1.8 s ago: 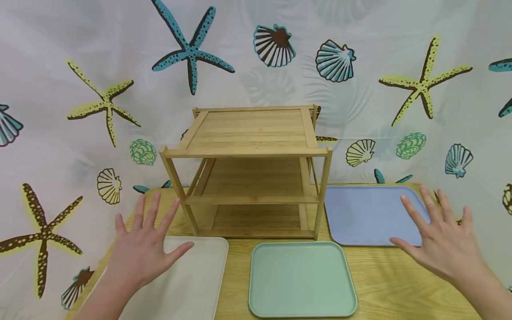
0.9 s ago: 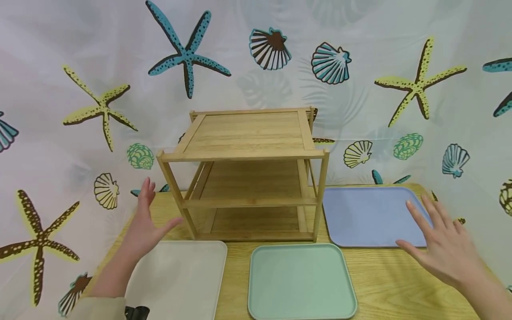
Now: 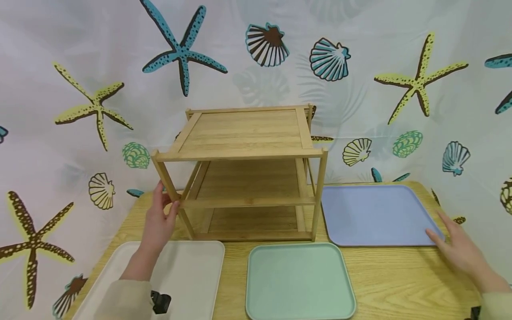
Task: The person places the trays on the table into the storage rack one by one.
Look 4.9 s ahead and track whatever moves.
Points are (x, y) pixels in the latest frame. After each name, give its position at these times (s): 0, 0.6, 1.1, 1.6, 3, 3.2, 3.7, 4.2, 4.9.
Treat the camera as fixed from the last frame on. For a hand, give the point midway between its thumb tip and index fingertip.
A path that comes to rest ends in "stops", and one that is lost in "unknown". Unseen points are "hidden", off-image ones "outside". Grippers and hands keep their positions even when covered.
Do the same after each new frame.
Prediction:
lavender blue tray: (374, 215) (374, 216) (375, 217) (381, 214) (411, 138) (390, 130) (327, 137) (299, 137) (279, 132)
right hand: (402, 212) (396, 219) (404, 219) (407, 209) (449, 167) (433, 157) (375, 146) (344, 139) (318, 136)

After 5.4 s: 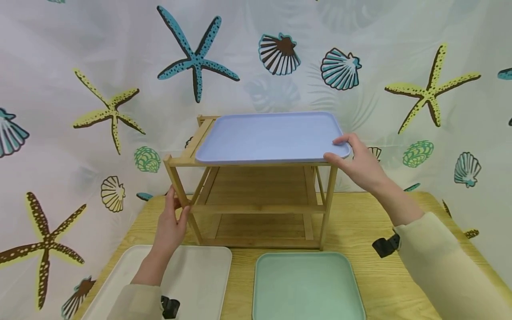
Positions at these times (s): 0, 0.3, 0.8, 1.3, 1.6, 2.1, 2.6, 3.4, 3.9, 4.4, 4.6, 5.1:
lavender blue tray: (273, 137) (264, 135) (258, 134) stops
mint green tray: (306, 289) (306, 289) (306, 289) (306, 289) (306, 289) (306, 289) (306, 289) (309, 287) (309, 285) (316, 275) (316, 270) (290, 254)
right hand: (309, 150) (298, 150) (291, 151) (297, 144) (326, 160) (337, 227) (331, 265) (329, 269) (331, 265) (343, 256) (344, 252) (324, 235)

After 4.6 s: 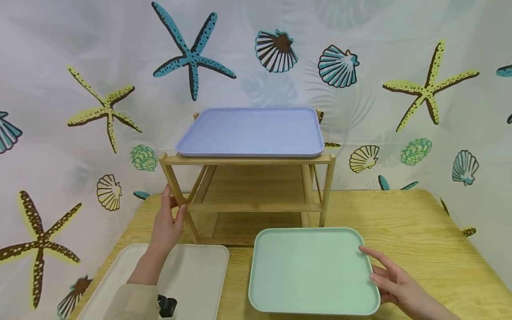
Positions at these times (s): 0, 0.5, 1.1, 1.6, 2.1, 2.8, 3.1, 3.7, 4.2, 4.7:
mint green tray: (312, 269) (286, 253) (263, 218) (260, 204) (259, 197) (256, 183) stops
left hand: (174, 192) (174, 192) (174, 192) (173, 192) (174, 191) (174, 191) (174, 191) (174, 191) (174, 192) (163, 226)
right hand: (341, 250) (321, 234) (294, 209) (287, 204) (284, 208) (276, 194) (280, 193) (313, 182) (304, 181) (304, 182)

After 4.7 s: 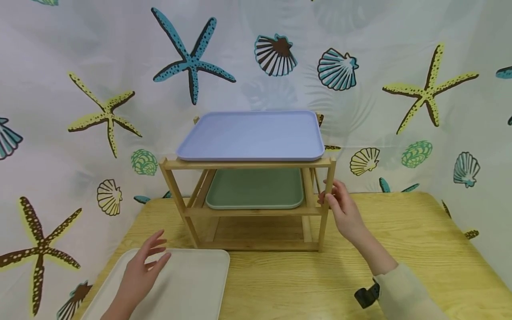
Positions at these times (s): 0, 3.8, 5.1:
cream white tray: (162, 294) (235, 281) (260, 250)
left hand: (163, 230) (162, 271) (202, 251)

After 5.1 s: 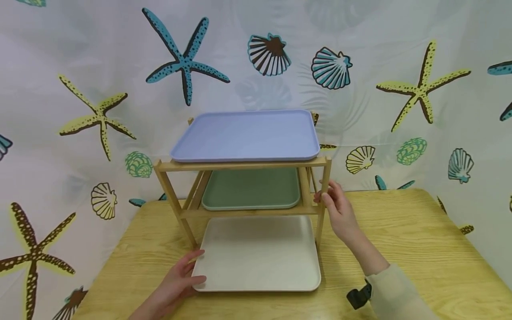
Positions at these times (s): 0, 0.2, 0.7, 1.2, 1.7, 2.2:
cream white tray: (258, 251) (258, 250) (258, 250) (257, 240) (254, 225) (255, 222)
left hand: (199, 253) (202, 262) (200, 273) (201, 263) (203, 243) (206, 236)

